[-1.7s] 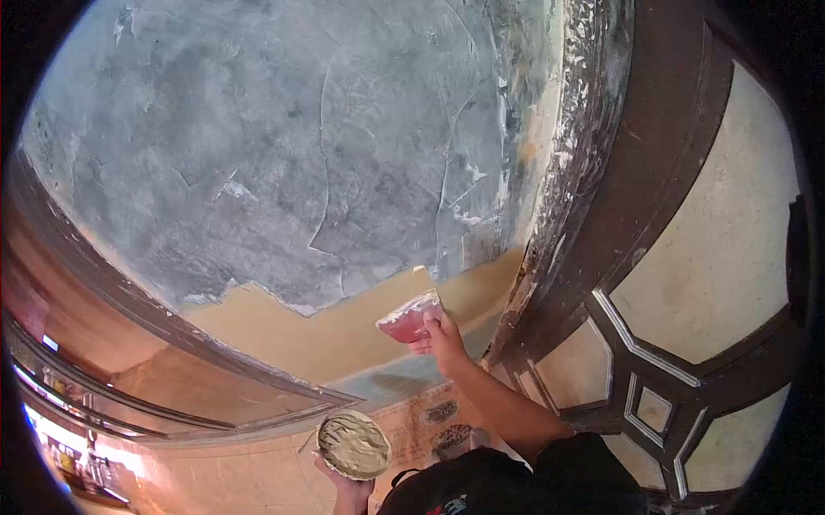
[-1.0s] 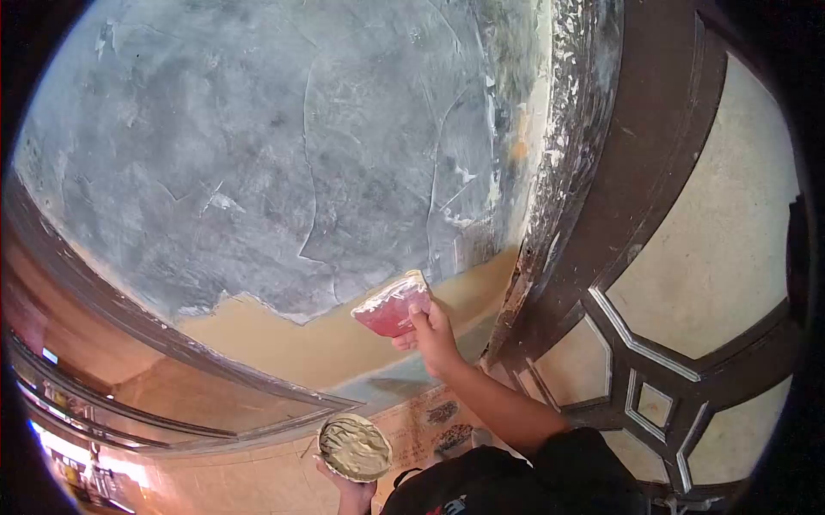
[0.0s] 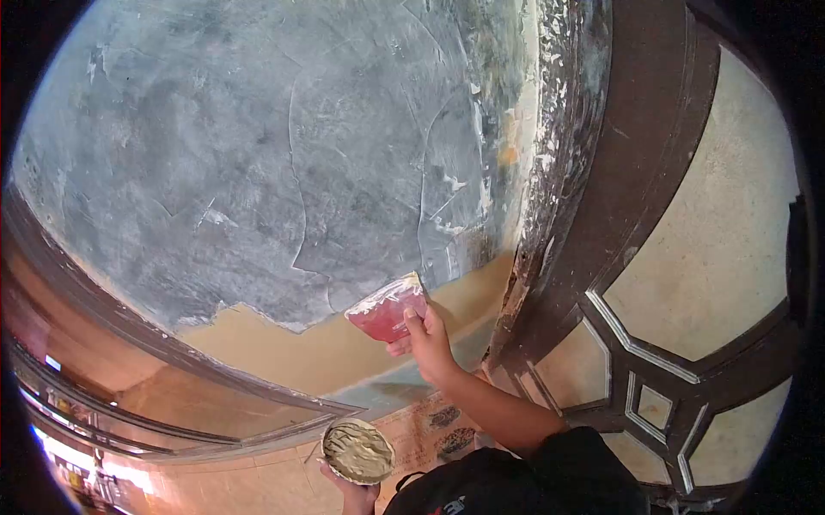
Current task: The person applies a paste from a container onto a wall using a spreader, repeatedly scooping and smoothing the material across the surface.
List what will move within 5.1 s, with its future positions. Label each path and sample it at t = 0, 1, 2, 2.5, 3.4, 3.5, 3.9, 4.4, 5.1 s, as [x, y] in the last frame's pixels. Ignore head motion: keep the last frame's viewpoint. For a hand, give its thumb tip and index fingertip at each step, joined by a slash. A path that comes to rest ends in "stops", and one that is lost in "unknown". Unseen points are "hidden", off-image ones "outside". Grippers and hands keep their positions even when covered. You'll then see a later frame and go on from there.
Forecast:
red plastic spreader: [387, 310] [386, 313] [401, 328] [441, 366] [441, 381] [431, 369] [472, 290] [440, 375] [404, 399]
round tub of beige paste: [357, 451] [363, 454] [368, 464] [368, 468] [371, 473] [375, 469] [376, 469] [365, 457] [370, 452]
left hand: [316, 461]/[346, 435] [322, 465]/[353, 441] [328, 474]/[357, 449] [329, 478]/[359, 454] [330, 482]/[360, 458] [333, 478]/[362, 453] [336, 476]/[363, 450] [318, 468]/[351, 433] [331, 484]/[359, 424]
right hand: [410, 311]/[403, 306] [405, 318]/[402, 313] [420, 330]/[425, 327] [453, 367]/[453, 362] [450, 379]/[456, 369] [442, 369]/[450, 360] [481, 289]/[495, 280] [450, 375]/[458, 365] [430, 403]/[425, 393]

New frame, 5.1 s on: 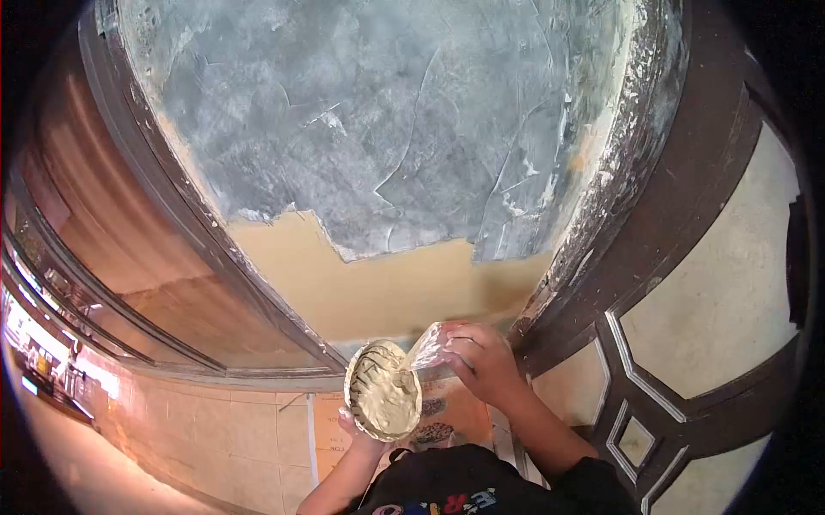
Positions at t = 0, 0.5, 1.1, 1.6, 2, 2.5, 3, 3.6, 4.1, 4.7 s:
red plastic spreader: [432, 346] [461, 329] [482, 314] [478, 321] [459, 325] [404, 324] [450, 306] [445, 282] [441, 267] [450, 305]
round tub of beige paste: [383, 390] [412, 380] [449, 370] [446, 376] [407, 373] [371, 373] [343, 379] [344, 377] [354, 376] [360, 380]
left hand: [335, 410]/[378, 362] [372, 402]/[408, 353] [409, 390]/[442, 344] [395, 391]/[435, 349] [356, 388]/[401, 349] [322, 382]/[367, 347] [294, 376]/[333, 353] [295, 374]/[334, 351] [304, 373]/[345, 351] [310, 375]/[352, 356]
right hand: [454, 356]/[453, 345] [473, 351]/[474, 339] [495, 341]/[496, 326] [487, 348]/[489, 336] [469, 355]/[468, 342] [421, 341]/[424, 330] [465, 308]/[464, 306] [460, 283]/[459, 282] [458, 276]/[455, 270] [463, 309]/[462, 307]

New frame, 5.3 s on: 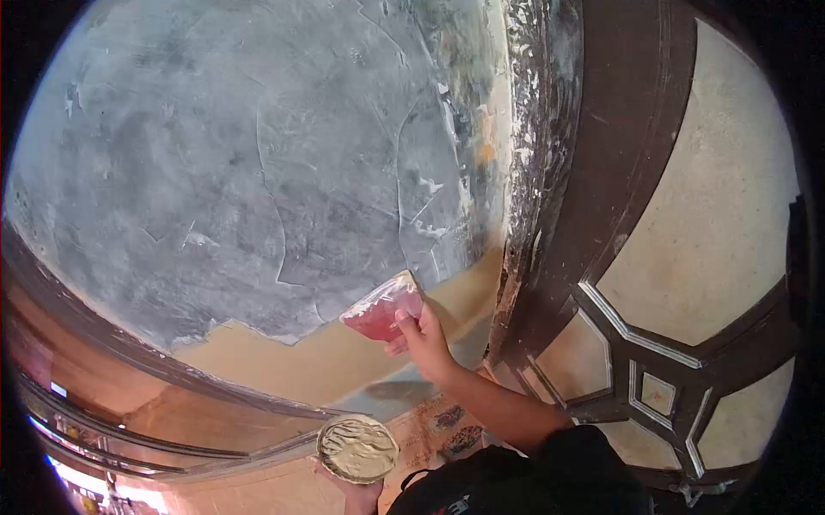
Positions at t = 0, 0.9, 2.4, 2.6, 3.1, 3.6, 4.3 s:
red plastic spreader: [384, 309] [409, 357] [421, 353] [393, 312] [395, 334] [417, 356] [449, 346]
round tub of beige paste: [357, 448] [361, 453] [337, 467] [346, 463] [357, 465] [364, 467] [384, 459]
left hand: [313, 459]/[341, 428] [347, 471]/[347, 440] [316, 477]/[324, 449] [305, 471]/[334, 444] [316, 474]/[344, 447] [322, 481]/[349, 450] [339, 474]/[366, 442]
right hand: [401, 312]/[400, 307] [419, 358]/[418, 357] [432, 351]/[428, 350] [413, 319]/[410, 312] [413, 341]/[410, 332] [429, 357]/[426, 350] [460, 347]/[459, 347]

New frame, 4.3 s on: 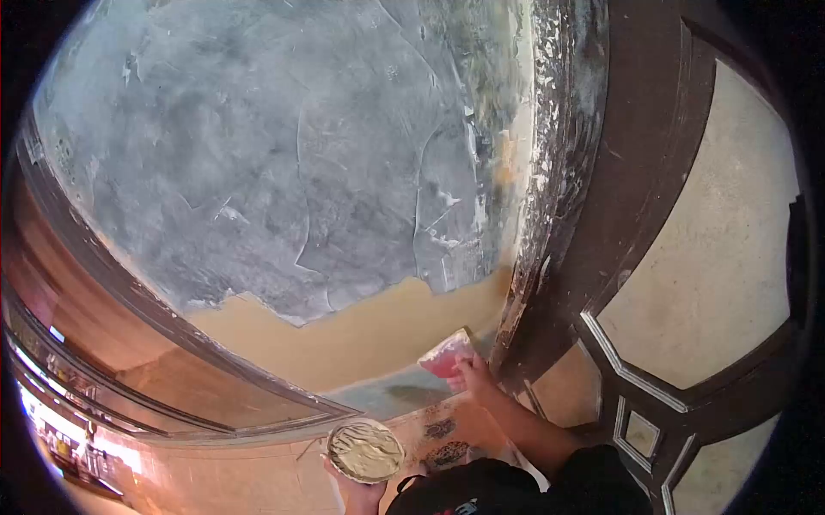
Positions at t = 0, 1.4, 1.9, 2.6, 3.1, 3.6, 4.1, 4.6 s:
red plastic spreader: [447, 355] [453, 363] [414, 380] [383, 388] [382, 398] [413, 379] [412, 328] [411, 331]
round tub of beige paste: [365, 451] [385, 439] [362, 430] [354, 433] [357, 429] [380, 429] [363, 434] [346, 432]
left hand: [319, 457]/[351, 432] [335, 450]/[371, 419] [314, 452]/[351, 404] [303, 451]/[349, 406] [310, 455]/[348, 406] [336, 451]/[374, 405] [316, 445]/[347, 414] [303, 442]/[334, 414]
right hand: [457, 358]/[457, 357] [470, 364]/[469, 361] [433, 399]/[430, 387] [402, 419]/[398, 410] [398, 430]/[394, 423] [429, 391]/[430, 377] [432, 329]/[428, 324] [427, 333]/[425, 329]

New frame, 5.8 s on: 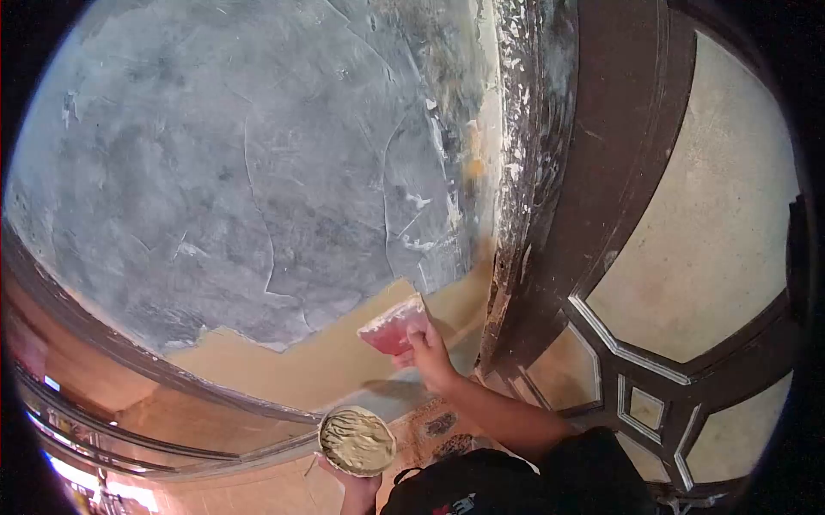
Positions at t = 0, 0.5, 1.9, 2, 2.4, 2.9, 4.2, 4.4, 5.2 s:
red plastic spreader: [394, 326] [412, 343] [400, 337] [386, 322] [394, 342] [371, 345] [419, 353] [400, 334] [420, 351]
round tub of beige paste: [356, 443] [359, 443] [367, 449] [368, 449] [361, 454] [352, 458] [372, 455] [377, 456] [388, 458]
right hand: [412, 330]/[409, 327] [428, 337]/[423, 335] [418, 339]/[416, 333] [406, 326]/[403, 320] [410, 342]/[407, 338] [394, 347]/[386, 344] [433, 350]/[426, 350] [423, 335]/[414, 334] [434, 347]/[427, 347]

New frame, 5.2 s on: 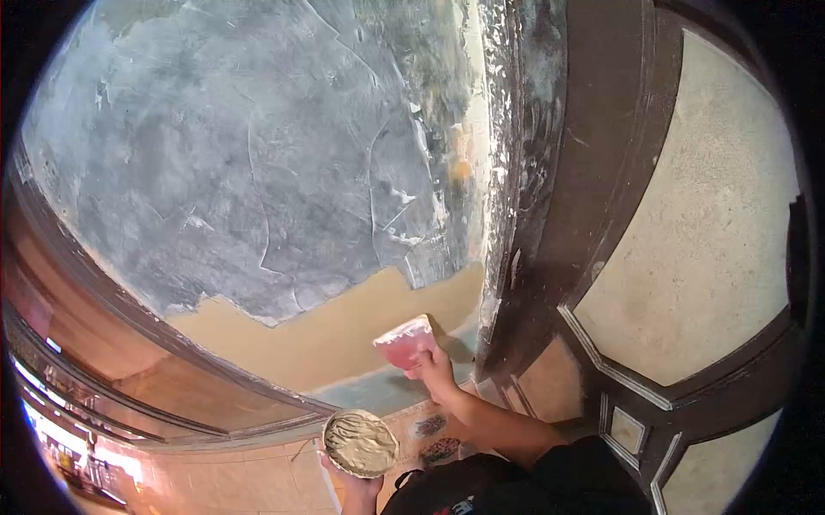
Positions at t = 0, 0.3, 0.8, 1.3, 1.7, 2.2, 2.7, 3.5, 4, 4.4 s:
red plastic spreader: [405, 344] [389, 324] [403, 334] [419, 340] [434, 311] [432, 359] [416, 370] [384, 365] [353, 373] [411, 346]
round tub of beige paste: [360, 443] [358, 443] [334, 447] [329, 441] [341, 438] [357, 424] [388, 418] [341, 420] [336, 421] [320, 427]
left hand: [316, 451]/[347, 424] [313, 453]/[344, 427] [293, 454]/[323, 431] [288, 446]/[320, 424] [297, 443]/[329, 419] [309, 432]/[344, 403] [332, 430]/[377, 397] [295, 437]/[334, 397] [293, 441]/[334, 397] [278, 433]/[313, 405]
right hand: [418, 341]/[412, 341] [407, 328]/[402, 326] [416, 337]/[411, 334] [432, 338]/[429, 337] [447, 311]/[443, 309] [447, 359]/[449, 355] [436, 372]/[435, 365] [401, 384]/[395, 376] [370, 388]/[368, 379] [424, 345]/[427, 340]

